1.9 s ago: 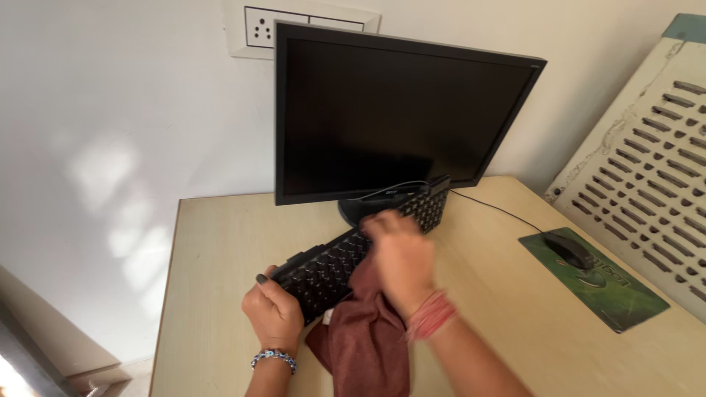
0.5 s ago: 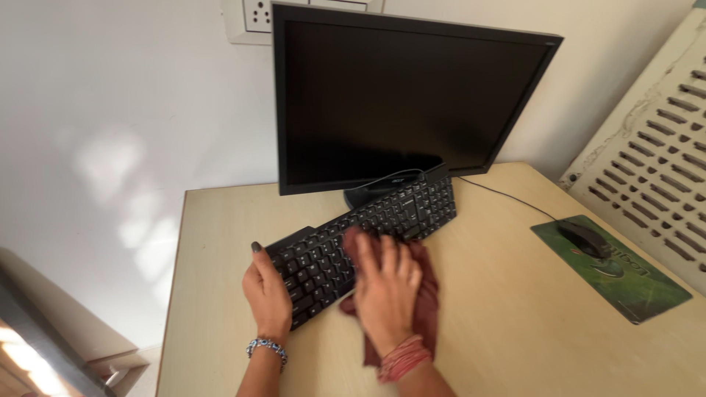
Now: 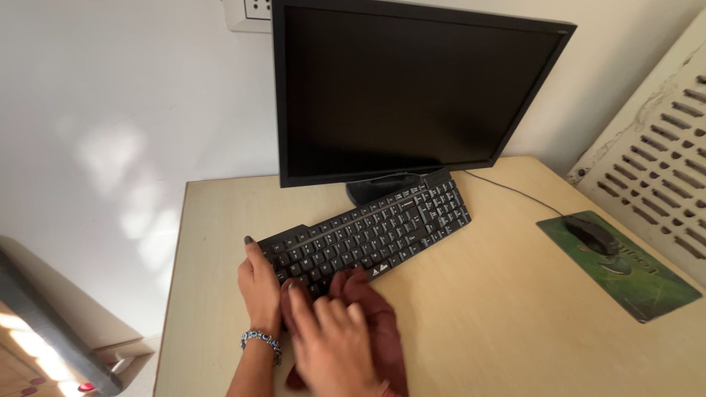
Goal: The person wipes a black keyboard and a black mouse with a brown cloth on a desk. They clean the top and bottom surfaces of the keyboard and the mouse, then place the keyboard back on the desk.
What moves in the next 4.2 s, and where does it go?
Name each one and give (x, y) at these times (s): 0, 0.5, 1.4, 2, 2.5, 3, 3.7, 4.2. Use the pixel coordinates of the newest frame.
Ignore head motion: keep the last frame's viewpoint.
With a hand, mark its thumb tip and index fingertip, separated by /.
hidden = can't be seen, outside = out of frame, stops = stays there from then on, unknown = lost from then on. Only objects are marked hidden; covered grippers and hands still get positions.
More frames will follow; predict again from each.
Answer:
brown cloth: (375, 320) (465, 296) (450, 298) (459, 300) (412, 304) (430, 312) (540, 303) (507, 295)
left hand: (248, 241)/(274, 270) (259, 235)/(271, 275) (269, 237)/(279, 271) stops
right hand: (296, 334)/(295, 287) (408, 269)/(417, 235) (395, 267)/(399, 239) (417, 254)/(430, 227) (434, 272)/(432, 255) (461, 268)/(464, 257) (621, 212)/(609, 217) (503, 209)/(513, 205)

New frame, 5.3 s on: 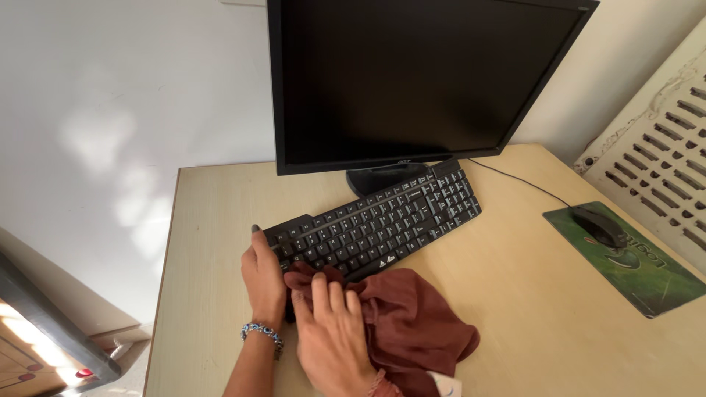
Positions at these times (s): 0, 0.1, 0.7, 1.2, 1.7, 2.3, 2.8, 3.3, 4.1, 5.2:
brown cloth: (403, 320) (408, 320) (422, 327) (466, 314) (480, 321) (449, 316) (408, 319) (473, 305) (462, 302) (443, 316)
right hand: (311, 314)/(307, 285) (320, 305)/(314, 277) (325, 323)/(325, 295) (380, 286)/(384, 258) (399, 273)/(399, 246) (366, 276)/(363, 251) (315, 294)/(314, 266) (396, 243)/(403, 241) (395, 236)/(398, 248) (349, 298)/(356, 258)

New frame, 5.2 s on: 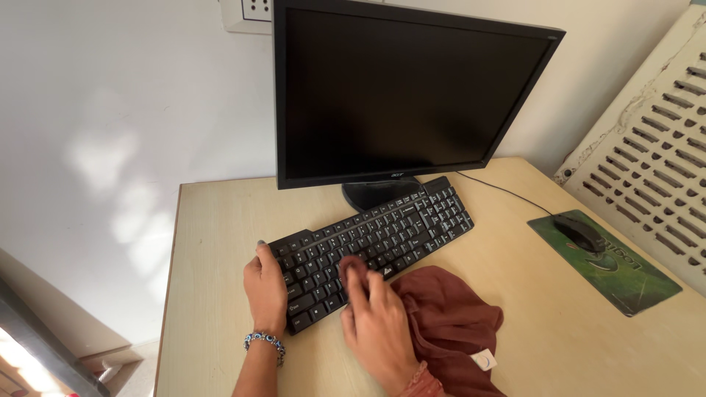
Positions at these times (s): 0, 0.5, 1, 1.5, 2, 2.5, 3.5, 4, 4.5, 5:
black keyboard: (370, 247) (369, 249) (369, 246) (370, 247) (374, 251) (372, 250) (412, 256) (406, 250) (391, 242) (399, 232)
brown cloth: (439, 320) (458, 293) (405, 317) (429, 306) (473, 316) (508, 324) (477, 323) (471, 323) (457, 324) (419, 298)
left hand: (260, 244)/(276, 275) (264, 245)/(280, 277) (260, 246)/(283, 272) (262, 245)/(280, 272) (263, 246)/(277, 276) (289, 250)/(292, 248) (313, 279)/(302, 242) (334, 300)/(325, 278) (311, 270)/(298, 286) (330, 282)/(312, 255)
right hand: (348, 306)/(354, 268) (387, 249)/(399, 228) (308, 299)/(311, 270) (351, 267)/(356, 245) (404, 248)/(409, 234) (456, 260)/(472, 247) (423, 270)/(435, 239) (408, 278)/(429, 235) (370, 306)/(417, 261) (350, 281)/(343, 255)

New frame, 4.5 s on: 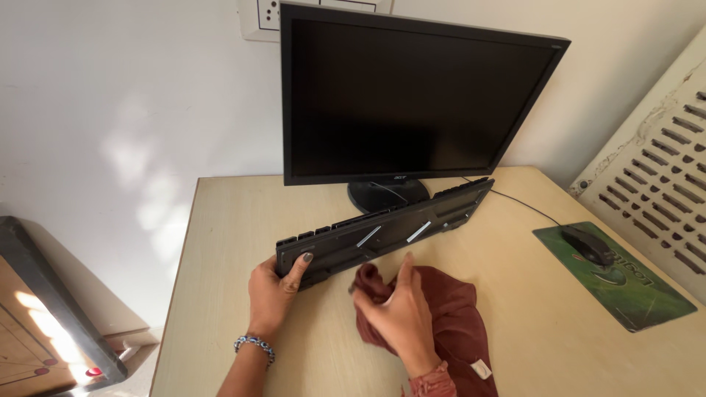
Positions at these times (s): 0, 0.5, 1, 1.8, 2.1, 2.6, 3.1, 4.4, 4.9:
brown cloth: (443, 318) (397, 280) (366, 274) (419, 278) (319, 312) (386, 288) (409, 278) (379, 293) (420, 271)
left hand: (308, 256)/(296, 271) (323, 267)/(309, 241) (322, 263)/(314, 262) (322, 264)/(312, 261) (320, 267)/(304, 280) (323, 268)/(307, 276) (327, 263)/(317, 266) stops
right hand: (360, 294)/(410, 255) (335, 262)/(330, 237) (372, 235)/(359, 210) (356, 245)/(349, 219) (322, 258)/(312, 238) (319, 265)/(315, 239) (418, 208)/(410, 193) (381, 226)/(372, 213) (423, 206)/(418, 190)

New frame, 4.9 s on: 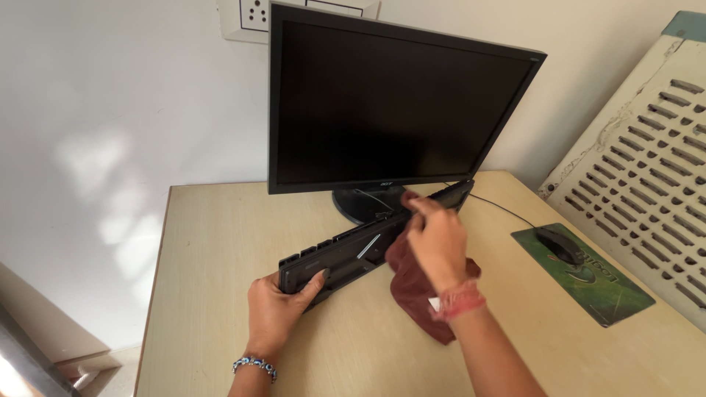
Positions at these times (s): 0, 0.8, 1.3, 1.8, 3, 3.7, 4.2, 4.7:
brown cloth: (417, 281) (428, 271) (378, 325) (386, 315) (352, 318) (329, 328) (322, 330) (415, 298)
left hand: (322, 275)/(312, 276) (323, 276)/(312, 277) (306, 286)/(295, 299) (314, 285)/(296, 297) (325, 280)/(311, 282) (325, 279)/(313, 281) (313, 278)/(300, 288) (328, 278)/(313, 280)
right hand: (418, 214)/(412, 198) (434, 211)/(425, 192) (302, 294)/(292, 263) (319, 288)/(311, 257) (376, 245)/(368, 221) (353, 268)/(344, 243) (327, 279)/(317, 249) (356, 273)/(343, 242)

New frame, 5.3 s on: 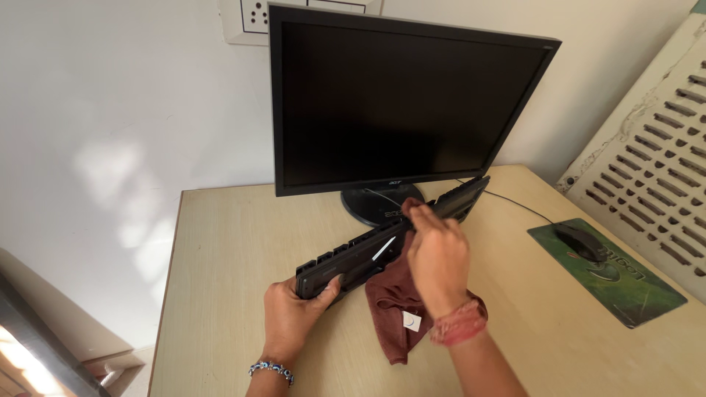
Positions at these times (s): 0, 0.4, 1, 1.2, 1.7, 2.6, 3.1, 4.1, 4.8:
black keyboard: (393, 239) (393, 237) (392, 241) (391, 242) (395, 243) (399, 244) (397, 244) (393, 241) (378, 232)
brown cloth: (397, 298) (376, 309) (409, 289) (404, 289) (413, 292) (440, 271) (435, 273) (458, 255) (455, 282)
left hand: (338, 282)/(325, 284) (337, 279)/(324, 279) (343, 262)/(314, 228) (359, 253)/(351, 232) (386, 259)/(375, 241) (387, 257)/(380, 241) (374, 244)/(377, 240) (374, 248)/(374, 238) (380, 242)/(346, 224)
right hand: (423, 231)/(414, 206) (396, 246)/(381, 225) (432, 219)/(424, 197) (435, 222)/(425, 199) (439, 236)/(427, 210) (470, 213)/(456, 191) (442, 235)/(430, 210) (495, 190)/(486, 168) (401, 268)/(399, 247)

